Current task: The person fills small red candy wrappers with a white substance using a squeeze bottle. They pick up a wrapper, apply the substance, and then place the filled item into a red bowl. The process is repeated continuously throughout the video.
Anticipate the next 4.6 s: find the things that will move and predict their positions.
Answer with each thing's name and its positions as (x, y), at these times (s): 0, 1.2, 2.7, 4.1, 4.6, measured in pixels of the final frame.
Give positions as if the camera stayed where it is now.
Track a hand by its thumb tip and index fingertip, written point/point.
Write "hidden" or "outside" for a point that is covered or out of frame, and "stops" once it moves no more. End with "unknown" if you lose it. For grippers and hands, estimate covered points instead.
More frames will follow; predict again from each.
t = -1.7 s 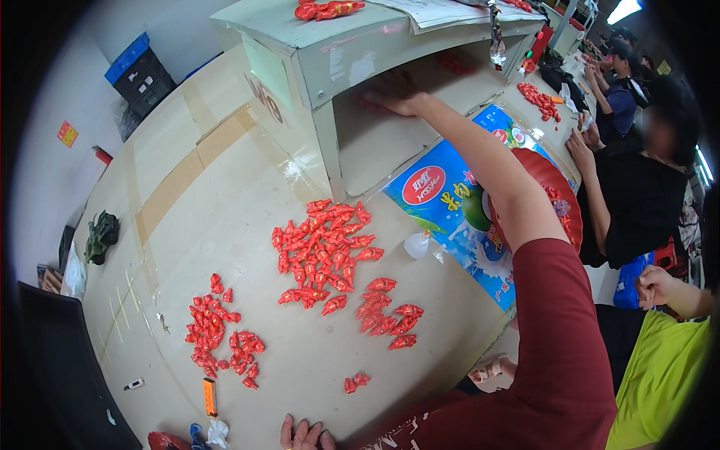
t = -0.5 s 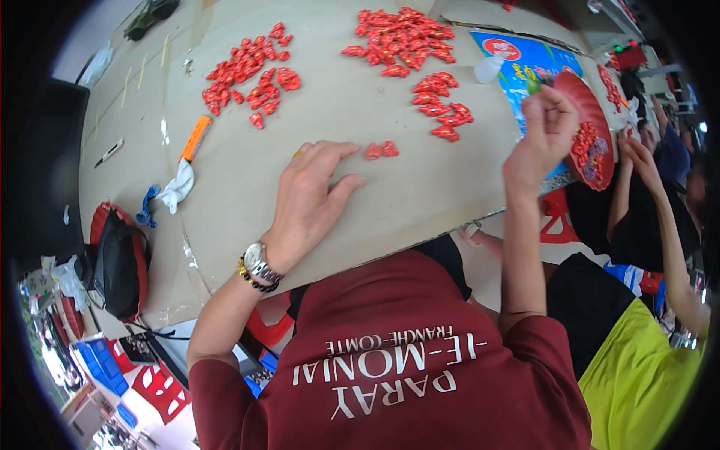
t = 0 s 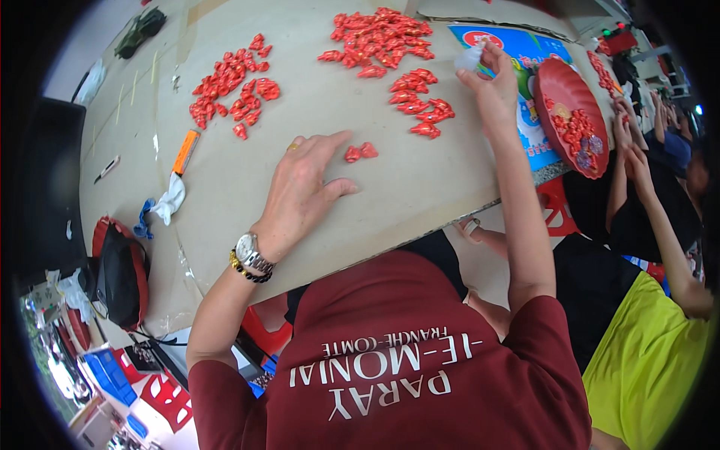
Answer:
white squeeze bottle with orange nozzle: (469, 60) (422, 87) (284, 111) (426, 135) (418, 154)
orange utility knife: (186, 152) (194, 137) (160, 158) stops
pile of small red pieces: (234, 85) (234, 85) (242, 95) (252, 127) (234, 149)
small red rounded piece: hidden hidden hidden (394, 137) (394, 154)
left hand: (352, 184)/(349, 137) (198, 144)/(190, 125) (272, 61)/(290, 43) (298, 153)/(303, 128) (310, 132)/(318, 121)
right hand: (462, 69)/(486, 46) (430, 94)/(431, 70) (289, 120)/(274, 113) (395, 141)/(394, 131) (403, 155)/(399, 136)

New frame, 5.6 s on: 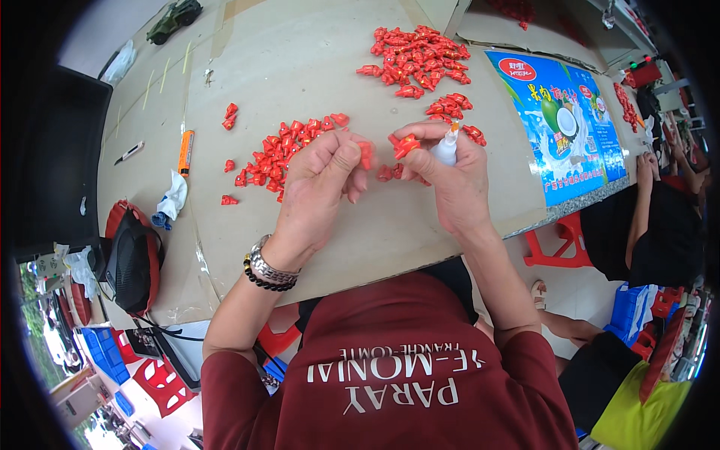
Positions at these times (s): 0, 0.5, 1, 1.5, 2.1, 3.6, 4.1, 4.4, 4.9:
white squeeze bottle with orange nozzle: (446, 150) (439, 150) (401, 125) (440, 138) (481, 185) (474, 197) (450, 210) stops
small red rounded piece: (406, 145) (406, 140) (417, 160) (426, 178) stops
small red cone-shaped piece: (364, 154) (353, 161) (358, 134) (361, 142) (361, 142) hidden hidden hidden hidden
left hand: (357, 142)/(369, 148) (350, 129)/(374, 144) (348, 128)/(346, 136) (228, 113)/(235, 96) (297, 131)/(294, 116) (361, 198)/(372, 186) (364, 197)/(381, 190) (366, 200)/(382, 194) (366, 198)/(384, 197)
right hand: (406, 152)/(402, 132) (406, 145)/(397, 131) (375, 136)/(374, 115) (408, 147)/(406, 128) (453, 184)/(459, 168) (463, 219)/(491, 188) (437, 226)/(459, 197) (433, 223)/(454, 196) (434, 222)/(454, 198)

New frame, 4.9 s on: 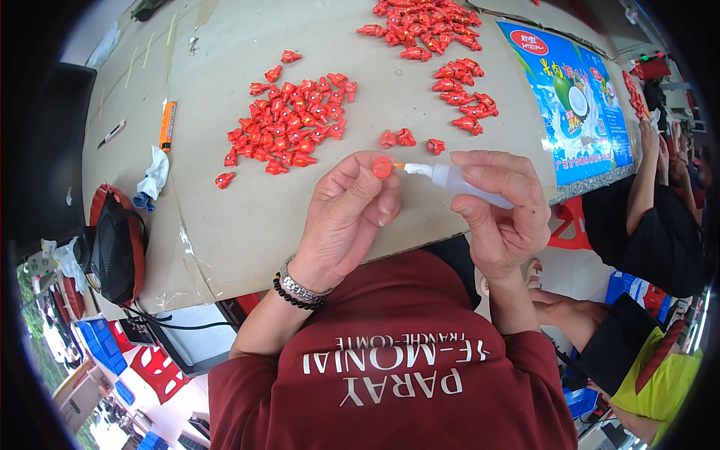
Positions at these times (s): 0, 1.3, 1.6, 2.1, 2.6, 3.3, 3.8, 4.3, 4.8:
white squeeze bottle with orange nozzle: (464, 181) (467, 185) (459, 183) (456, 183) (461, 186) (461, 182) (456, 182) (499, 131) (456, 153)
small red cone-shaped piece: (382, 168) (379, 167) (377, 167) (380, 170) (373, 166) (370, 164) (367, 166) (354, 165) (368, 177)
left hand: (368, 166)/(388, 165) (367, 163)/(385, 156) (363, 164)/(386, 165) (368, 165)/(389, 168) (366, 163)/(375, 159) (360, 161)/(371, 160) (358, 164)/(369, 159) (342, 169)/(359, 155) (359, 178)/(371, 171)
right hand: (449, 195)/(473, 169) (449, 205)/(476, 177) (446, 201)/(471, 172) (442, 200)/(467, 173) (446, 204)/(473, 174) (445, 201)/(472, 172) (440, 199)/(467, 172) (476, 140)/(491, 118) (441, 151)/(445, 137)

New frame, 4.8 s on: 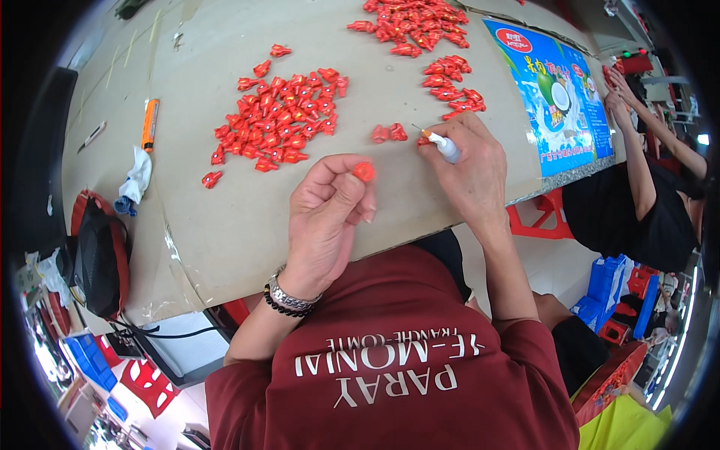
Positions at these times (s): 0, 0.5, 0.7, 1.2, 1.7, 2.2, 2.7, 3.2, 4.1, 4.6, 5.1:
white squeeze bottle with orange nozzle: (447, 147) (458, 166) (449, 174) (440, 186) (415, 202) (413, 201) (434, 195) (443, 178) (549, 126) (555, 127) (483, 142)
small red cone-shaped piece: (363, 171) (369, 174) (372, 175) (375, 183) (367, 194) (365, 194) (381, 184) (385, 175) (515, 111) (510, 104) (510, 104)
small red rounded piece: (424, 141) (400, 165) (391, 172) (388, 184) (378, 194) (378, 192) (391, 184) (399, 172) (525, 112) (517, 113) (517, 113)
left hand: (355, 172)/(366, 165) (362, 176)/(367, 164) (366, 180)/(368, 167) (371, 186)/(372, 182) (359, 197)/(358, 197) (361, 197)/(356, 197) (376, 190)/(374, 186) (380, 186)/(371, 168) (307, 134)/(326, 122) (318, 133)/(326, 121) (332, 146)/(333, 120)
right hand: (431, 146)/(436, 132) (406, 172)/(408, 152) (398, 179)/(400, 157) (391, 192)/(396, 172) (378, 202)/(385, 189) (379, 201)/(382, 187) (386, 202)/(390, 178) (395, 188)/(399, 167) (526, 113)/(528, 113) (528, 116)/(536, 106) (471, 158)/(484, 118)

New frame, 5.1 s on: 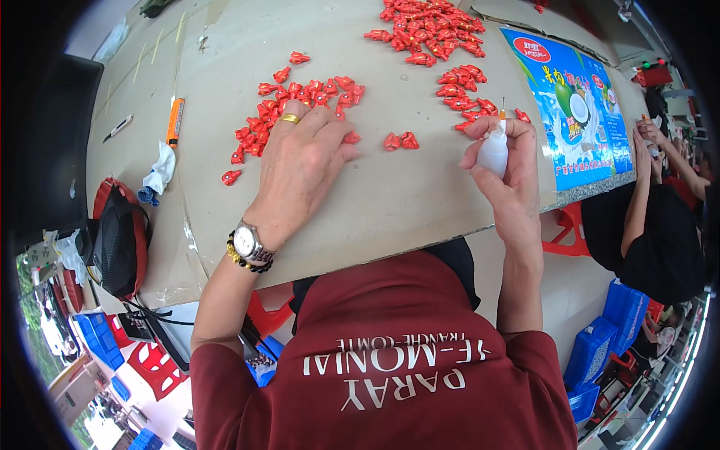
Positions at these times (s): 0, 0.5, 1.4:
white squeeze bottle with orange nozzle: (493, 153) (482, 160) (467, 189)
small red cone-shaped piece: (351, 138) (363, 162) (383, 177)
left hand: (345, 152)/(347, 127) (362, 167)/(369, 159) (362, 170)/(388, 172)
right hand: (480, 168)/(494, 128) (468, 173)/(487, 136) (454, 205)/(481, 179)

